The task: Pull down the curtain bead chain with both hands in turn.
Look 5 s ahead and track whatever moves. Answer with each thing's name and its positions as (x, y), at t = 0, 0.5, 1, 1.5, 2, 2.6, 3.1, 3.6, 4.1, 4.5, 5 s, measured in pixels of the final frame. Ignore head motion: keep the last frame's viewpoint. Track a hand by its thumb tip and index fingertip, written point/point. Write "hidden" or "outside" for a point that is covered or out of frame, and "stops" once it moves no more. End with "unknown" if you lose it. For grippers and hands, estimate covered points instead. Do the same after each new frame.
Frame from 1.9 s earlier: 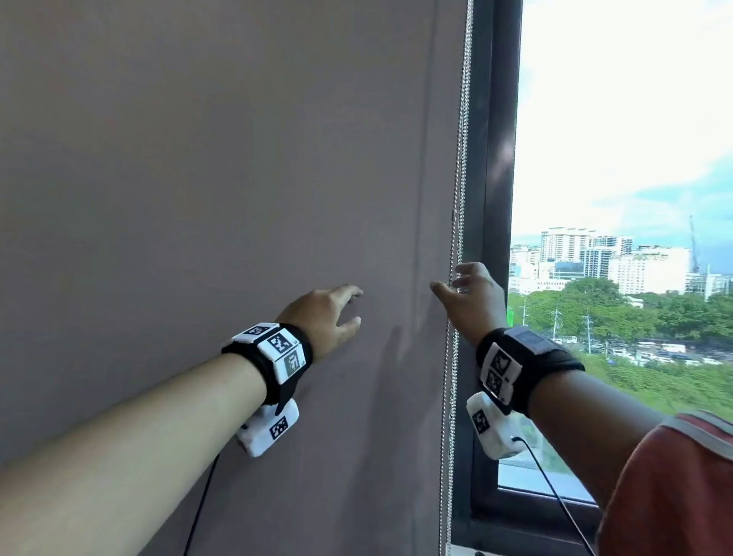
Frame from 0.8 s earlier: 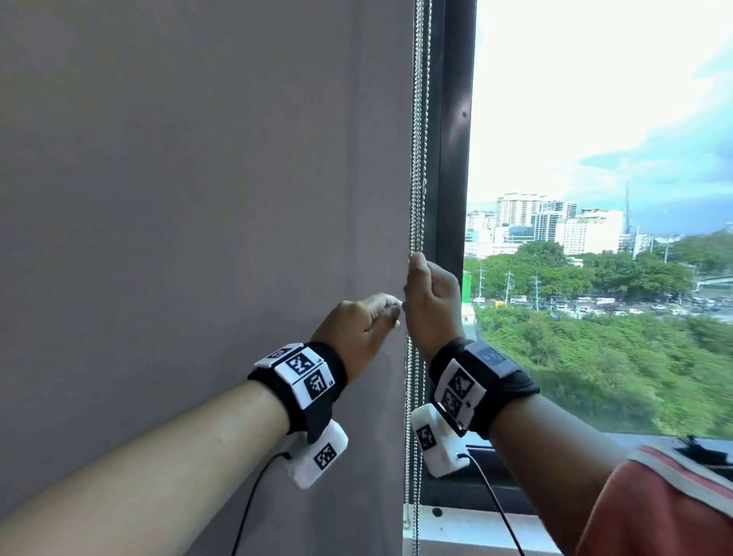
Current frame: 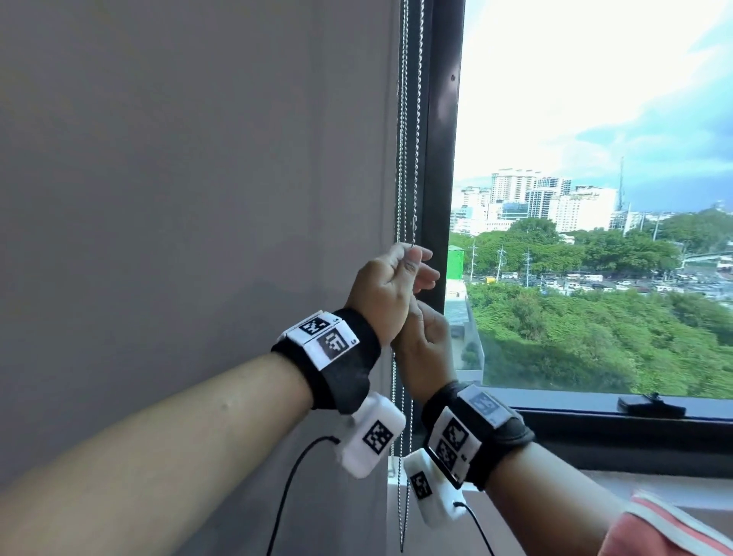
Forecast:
silver bead chain loop: (409, 252) (416, 265) (406, 288) (409, 294) (413, 287) (406, 290) (399, 283) (397, 295) (401, 295) (410, 288) (414, 292)
gray roller blind: (197, 264) (211, 285) (204, 298) (207, 290) (214, 284) (211, 280) (198, 273) (203, 270) (198, 270) (212, 262) (206, 252)
left hand: (413, 248)/(430, 262) (417, 276)/(429, 302) (410, 307)/(420, 330) (410, 360)/(418, 383) (417, 366)/(428, 336) (399, 253)/(431, 266) (394, 275)/(407, 299) (393, 329)/(406, 341) (406, 343)/(412, 372) (404, 355)/(419, 369) (403, 249)/(436, 273)
right hand: (406, 296)/(407, 336) (400, 348)/(397, 382) (423, 268)/(404, 266) (415, 208)/(425, 249) (414, 251)/(429, 291) (394, 331)/(407, 373) (392, 365)/(380, 367) (408, 223)/(381, 241) (408, 238)/(412, 282) (414, 275)/(422, 315) (411, 323)/(418, 364)

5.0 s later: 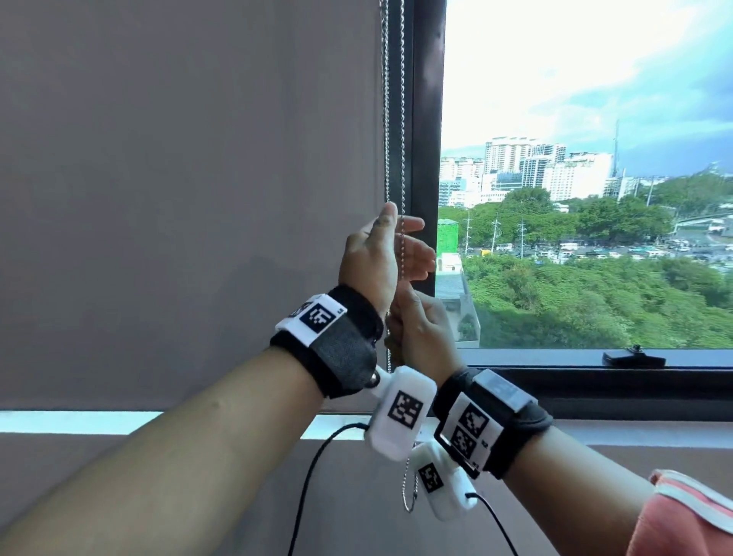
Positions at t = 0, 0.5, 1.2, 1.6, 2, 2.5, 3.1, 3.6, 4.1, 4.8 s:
silver bead chain loop: (402, 252) (405, 238) (398, 252) (403, 264) (414, 264) (404, 255) (403, 251) (401, 261) (406, 256) (406, 243)
gray roller blind: (191, 206) (178, 198) (186, 202) (189, 204) (198, 202) (198, 181) (204, 181) (210, 170) (210, 162) (211, 145)
left hand: (389, 208)/(422, 231) (406, 222)/(418, 242) (400, 257)/(409, 281) (407, 273)/(412, 296) (396, 276)/(416, 268) (403, 215)/(431, 228) (401, 234)/(414, 255) (403, 283)/(407, 307) (402, 296)/(420, 293) (404, 254)/(424, 264)
right hand: (400, 282)/(407, 320) (399, 307)/(405, 327) (402, 162)/(371, 183) (408, 160)/(417, 200) (422, 189)/(433, 226) (400, 283)/(405, 318) (422, 253)/(401, 251) (406, 170)/(412, 208) (413, 192)/(422, 234) (406, 284)/(407, 314)

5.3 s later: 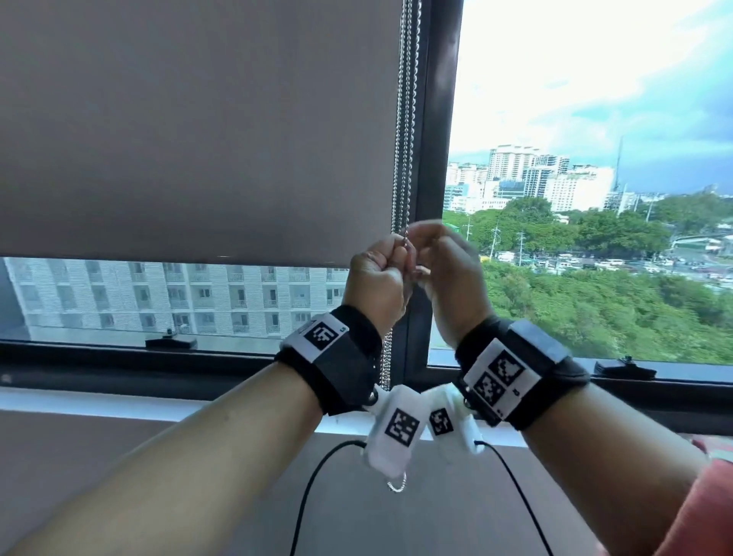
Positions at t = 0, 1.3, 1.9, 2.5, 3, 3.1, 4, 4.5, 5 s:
silver bead chain loop: (404, 241) (410, 236) (392, 236) (408, 248) (415, 242) (410, 237) (399, 237) (404, 257) (407, 253)
gray roller blind: (197, 131) (202, 92) (193, 87) (186, 76) (180, 58) (184, 54) (198, 25) (209, 12) hidden
left hand: (403, 251)/(415, 263) (404, 212)/(432, 222) (382, 233)/(390, 253) (404, 266)/(411, 288) (386, 243)/(417, 239) (390, 210)/(422, 216) (401, 258)/(409, 271) (408, 292)/(411, 313) (399, 213)/(430, 228)
right hand: (425, 255)/(403, 244) (412, 245)/(400, 279) (413, 277)/(390, 269) (422, 138)/(420, 179) (422, 196)/(416, 240) (417, 213)/(404, 252) (420, 234)/(395, 230) (416, 187)/(416, 220) (406, 278)/(401, 311)

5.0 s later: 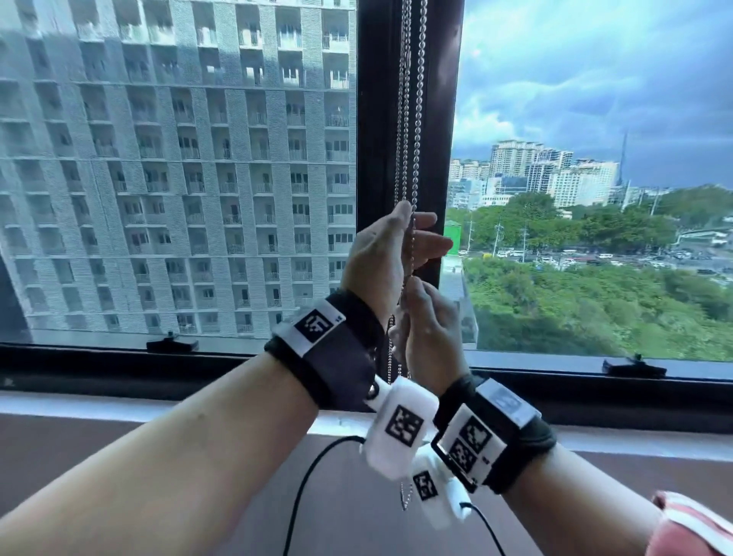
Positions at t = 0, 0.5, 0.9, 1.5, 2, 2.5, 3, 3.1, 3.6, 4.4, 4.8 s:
silver bead chain loop: (410, 252) (408, 249) (401, 254) (406, 281) (411, 262) (417, 265) (406, 286) (408, 289) (406, 279) (401, 271) (391, 284)
left hand: (401, 211)/(433, 226) (409, 220)/(418, 241) (401, 268)/(407, 288) (394, 306)/(419, 320) (410, 200)/(442, 214) (423, 222)/(434, 240) (408, 302)/(415, 329) (412, 306)/(414, 333) (383, 282)/(412, 290) (406, 244)/(415, 264) (394, 302)/(397, 322)
right hand: (409, 278)/(404, 312) (398, 301)/(396, 327) (418, 262)/(392, 253) (415, 207)/(411, 245) (411, 269)/(407, 307) (416, 314)/(414, 336) (423, 199)/(391, 227) (422, 197)/(416, 235) (414, 231)/(405, 269) (387, 322)/(389, 346) (409, 275)/(380, 267)

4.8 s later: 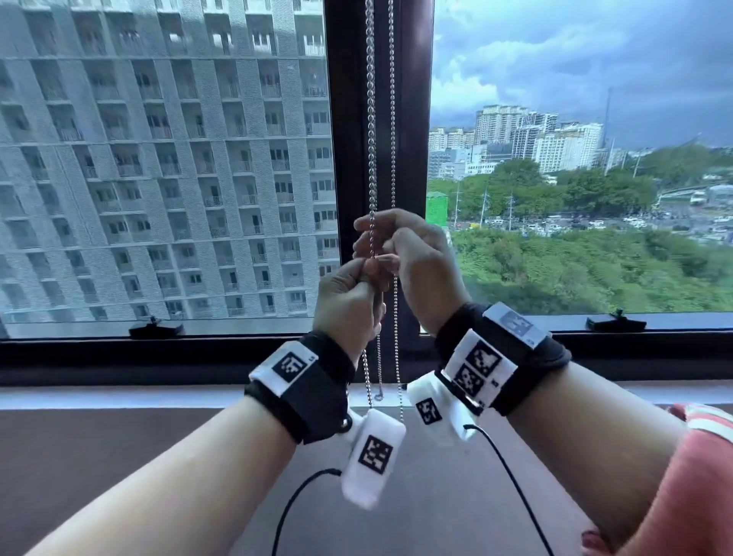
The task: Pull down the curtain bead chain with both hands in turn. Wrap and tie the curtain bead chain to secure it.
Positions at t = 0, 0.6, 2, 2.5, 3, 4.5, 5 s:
silver bead chain loop: (372, 250) (374, 252) (381, 251) (387, 255) (371, 230) (366, 230) (377, 157)
left hand: (377, 268)/(380, 288) (381, 288)/(391, 293) (383, 277)/(386, 290) (396, 281)/(404, 300) (388, 350)/(400, 372) (348, 175)/(366, 192) (357, 188)/(372, 179)
right hand: (390, 239)/(360, 232) (379, 181)/(384, 226) (382, 150)/(365, 186) (391, 157)/(388, 195) (370, 196)/(359, 215) (375, 231)/(399, 252) (391, 135)/(387, 153)

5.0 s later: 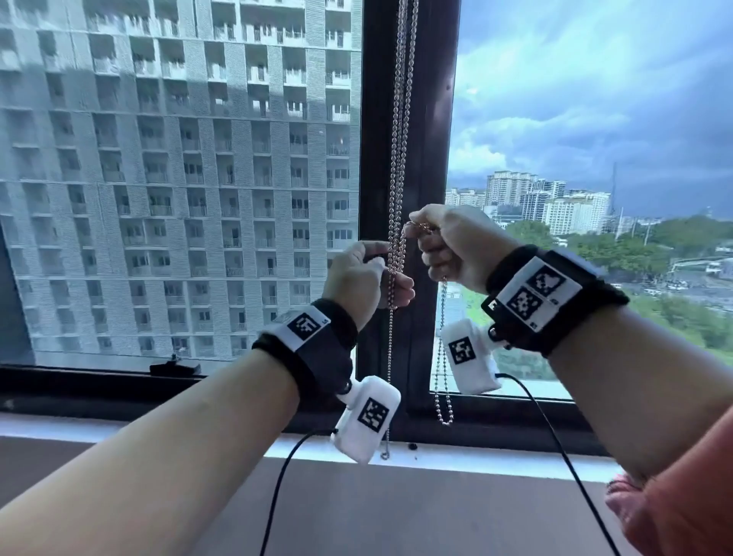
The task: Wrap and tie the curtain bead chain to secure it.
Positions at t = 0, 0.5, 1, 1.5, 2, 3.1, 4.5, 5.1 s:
silver bead chain loop: (400, 235) (402, 243) (416, 252) (415, 256) (397, 247) (398, 263) (392, 280) (397, 284)
left hand: (381, 259)/(395, 252) (408, 256)/(400, 263) (374, 241)/(387, 258) (412, 267)/(422, 287) (385, 266)/(396, 268) (397, 285)/(399, 295) (398, 302)/(390, 280) (402, 311)/(394, 291)
right hand: (412, 218)/(409, 233) (395, 226)/(391, 238) (402, 229)/(399, 236) (405, 235)/(405, 240) (386, 242)/(386, 254) (400, 267)/(393, 243) (400, 277)/(397, 287) (393, 299)/(396, 313)

